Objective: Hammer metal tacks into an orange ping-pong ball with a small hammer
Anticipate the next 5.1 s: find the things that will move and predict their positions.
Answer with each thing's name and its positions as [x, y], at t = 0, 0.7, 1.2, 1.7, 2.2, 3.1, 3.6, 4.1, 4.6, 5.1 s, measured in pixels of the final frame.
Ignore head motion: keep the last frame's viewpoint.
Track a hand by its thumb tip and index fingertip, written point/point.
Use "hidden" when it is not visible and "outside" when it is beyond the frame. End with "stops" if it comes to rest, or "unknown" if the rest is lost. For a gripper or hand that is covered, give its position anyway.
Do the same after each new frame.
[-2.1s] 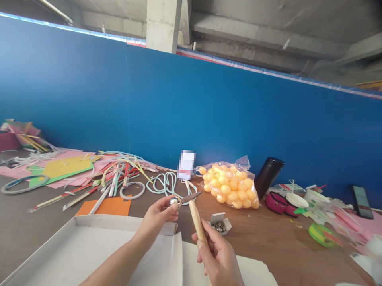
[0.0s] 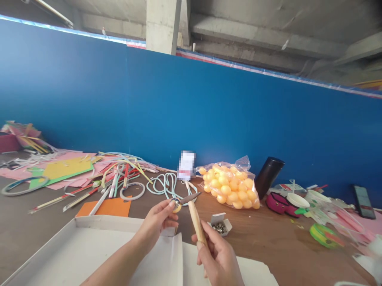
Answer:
left hand: [175, 203]/[178, 203] [177, 206]/[178, 196] [174, 204]/[178, 195] [178, 207]/[178, 198] [178, 210]/[177, 200] [178, 212]/[177, 202] [174, 203]/[176, 195] [173, 201]/[175, 196] [172, 200]/[174, 199] [172, 199]/[174, 201]

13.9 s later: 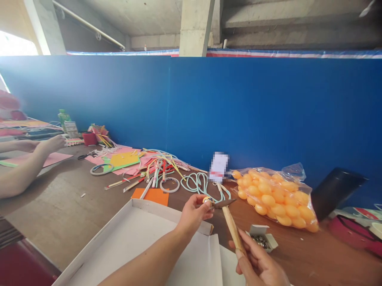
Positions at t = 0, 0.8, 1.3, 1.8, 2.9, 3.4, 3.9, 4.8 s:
small wooden-handled hammer: [233, 230] [238, 234] [240, 233] [238, 233] [232, 248] [237, 255] stops
tack-studded orange ping-pong ball: [208, 203] [211, 205] [212, 204] [212, 206] [217, 213] [230, 232] stops
left hand: [211, 199]/[208, 198] [209, 201]/[209, 203] [210, 203]/[210, 203] [211, 203]/[212, 203] [217, 209]/[217, 209] [231, 231]/[231, 229] [232, 231]/[231, 230] [232, 229]/[228, 229]
right hand: [240, 248]/[239, 230] [244, 251]/[239, 228] [244, 251]/[239, 227] [244, 249]/[238, 228] [241, 245]/[235, 232] [235, 241]/[232, 223] [233, 242]/[231, 225] [268, 245]/[263, 242]

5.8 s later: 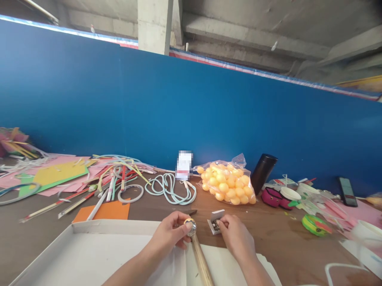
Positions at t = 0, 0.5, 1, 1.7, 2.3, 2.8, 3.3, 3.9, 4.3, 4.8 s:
small metal tack: hidden [222, 220] [212, 220] [205, 225] [206, 226] [199, 227] stops
left hand: [193, 222]/[190, 223] [192, 221]/[190, 222] [191, 218]/[189, 221] [191, 218]/[191, 221] [191, 218]/[190, 221] [188, 218]/[193, 215] [191, 221]/[192, 216] [191, 224]/[192, 221] stops
right hand: [221, 220]/[221, 227] [223, 214]/[222, 220] [215, 218]/[214, 220] [207, 222]/[207, 227] [208, 222]/[209, 232] [204, 227]/[202, 229] [201, 227]/[200, 228] [200, 226]/[200, 228] [201, 226]/[201, 230] [201, 227]/[201, 230]

